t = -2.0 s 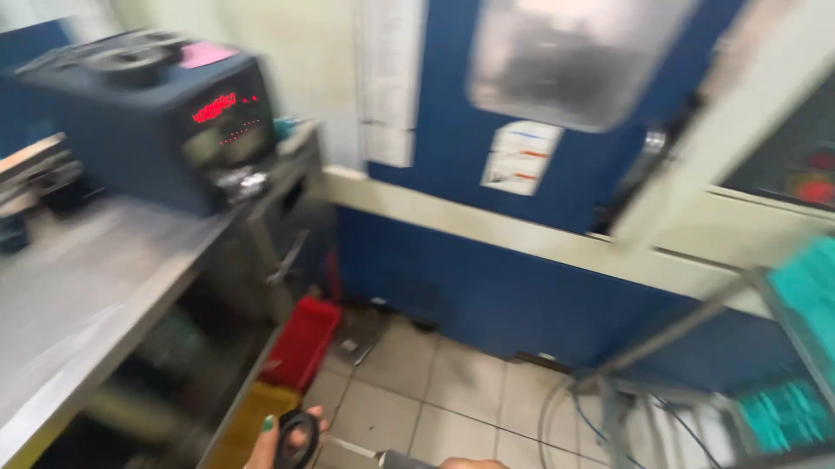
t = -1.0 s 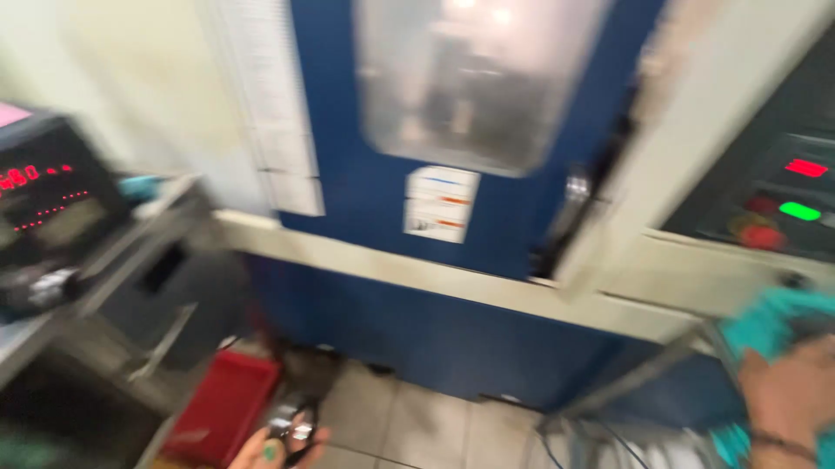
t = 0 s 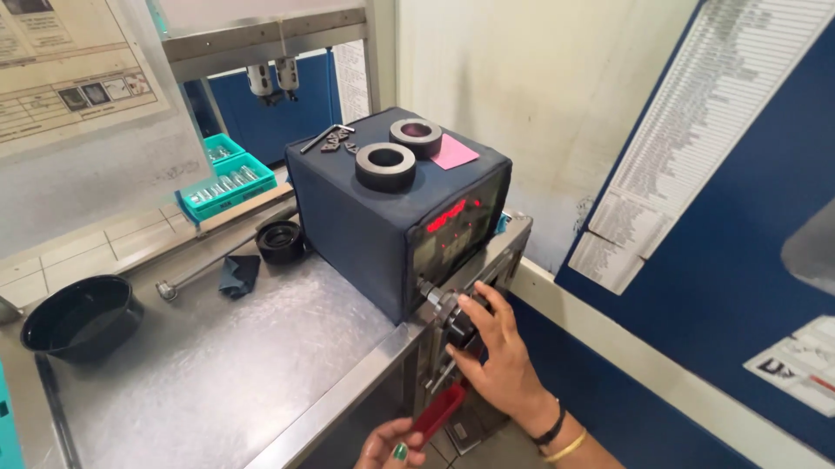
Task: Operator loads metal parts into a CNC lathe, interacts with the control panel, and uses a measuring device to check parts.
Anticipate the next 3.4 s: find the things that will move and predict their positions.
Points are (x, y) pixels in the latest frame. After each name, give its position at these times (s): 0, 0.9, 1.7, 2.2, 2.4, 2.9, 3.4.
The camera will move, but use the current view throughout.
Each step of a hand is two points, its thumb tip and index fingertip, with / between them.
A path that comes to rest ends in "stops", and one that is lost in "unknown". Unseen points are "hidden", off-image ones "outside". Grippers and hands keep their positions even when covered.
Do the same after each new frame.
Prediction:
black machined metal ring: (466, 326) (459, 307) (476, 369) (453, 310) stops
left hand: (402, 443)/(402, 422) (407, 418)/(415, 413) (460, 363)/(467, 360) (446, 329)/(415, 295) (453, 328)/(427, 307) (453, 338)/(428, 310) (456, 341)/(429, 309)
right hand: (450, 350)/(464, 298) (443, 328)/(460, 270) (459, 384)/(485, 322) (440, 333)/(457, 278) (460, 299)/(458, 314) (460, 362)/(464, 340) (443, 344)/(460, 291)

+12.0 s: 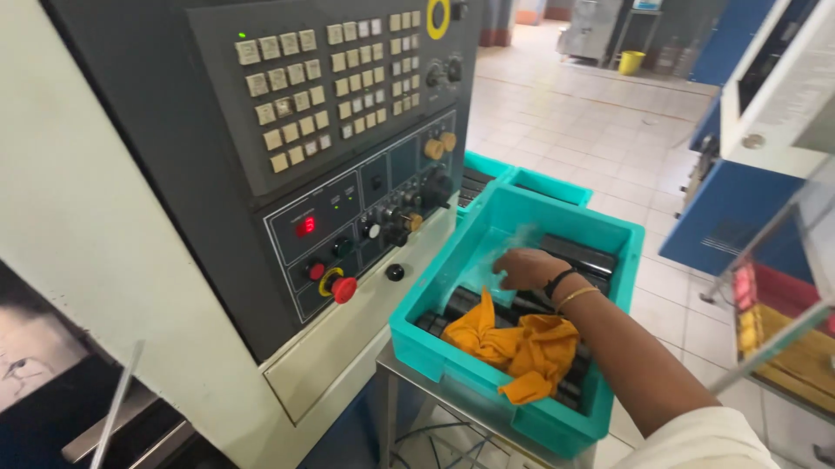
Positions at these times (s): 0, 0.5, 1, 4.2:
right hand: (498, 289)/(491, 274) (447, 301)/(452, 295) (426, 291)/(422, 283) outside

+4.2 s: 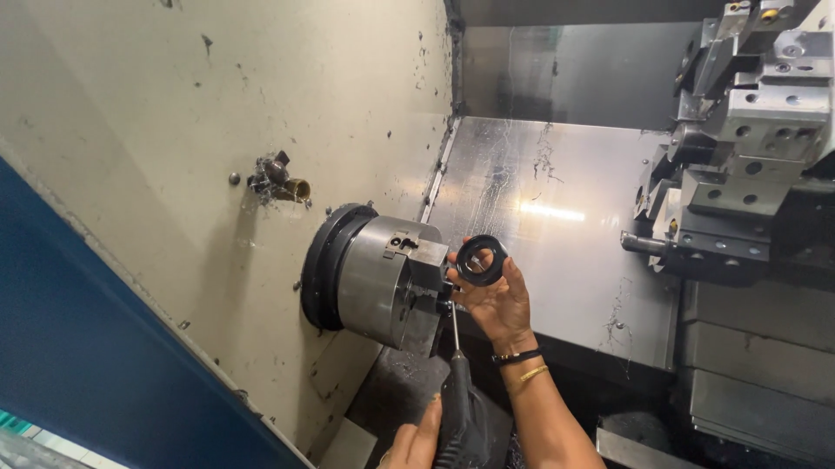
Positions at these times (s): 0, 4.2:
air blow gun with thin nozzle: (457, 397) outside
left hand: (450, 448)/(431, 399) outside

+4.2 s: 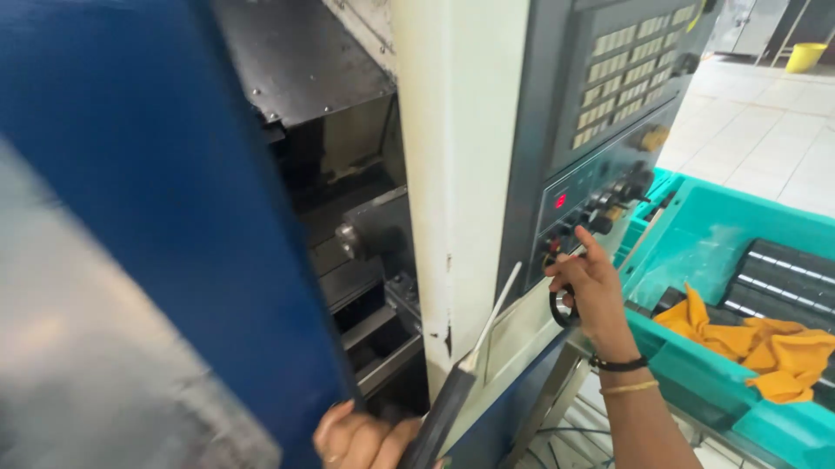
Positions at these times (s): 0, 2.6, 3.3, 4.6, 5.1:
black machined metal ring: (564, 305) outside outside hidden hidden
air blow gun with thin nozzle: (446, 404) outside outside hidden hidden
blue sliding lathe door with window: (144, 261) (151, 362) stops
left hand: outside/(404, 445) outside outside unknown
right hand: (563, 260)/(572, 232) outside outside outside unknown

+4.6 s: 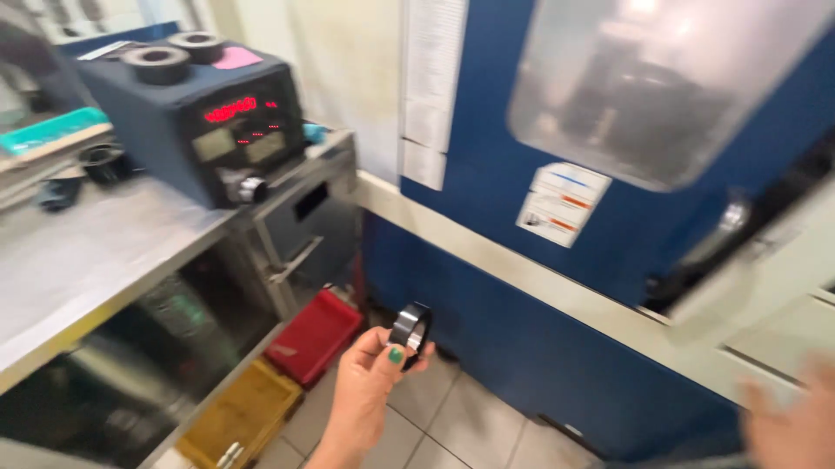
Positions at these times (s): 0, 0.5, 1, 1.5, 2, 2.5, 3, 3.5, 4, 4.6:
black machined metal ring: (410, 335) (243, 302) (244, 192) (233, 186) (238, 182) (270, 224) (234, 190) (246, 196) stops
left hand: (397, 346)/(407, 348) (250, 322)/(263, 309) (245, 361)/(250, 352) (249, 342)/(271, 336) (273, 313)/(279, 312) (252, 228)/(281, 235) (244, 214)/(219, 198) (241, 211)/(224, 200) (243, 218)/(223, 200) (248, 227)/(227, 208)
right hand: (675, 338)/(714, 308) (233, 323)/(232, 259) (247, 222)/(247, 168) (234, 208)/(253, 157) (243, 218)/(218, 176) (255, 240)/(277, 190) (239, 223)/(238, 177) (264, 190)/(276, 225) (272, 248)/(273, 239) (247, 233)/(246, 180)

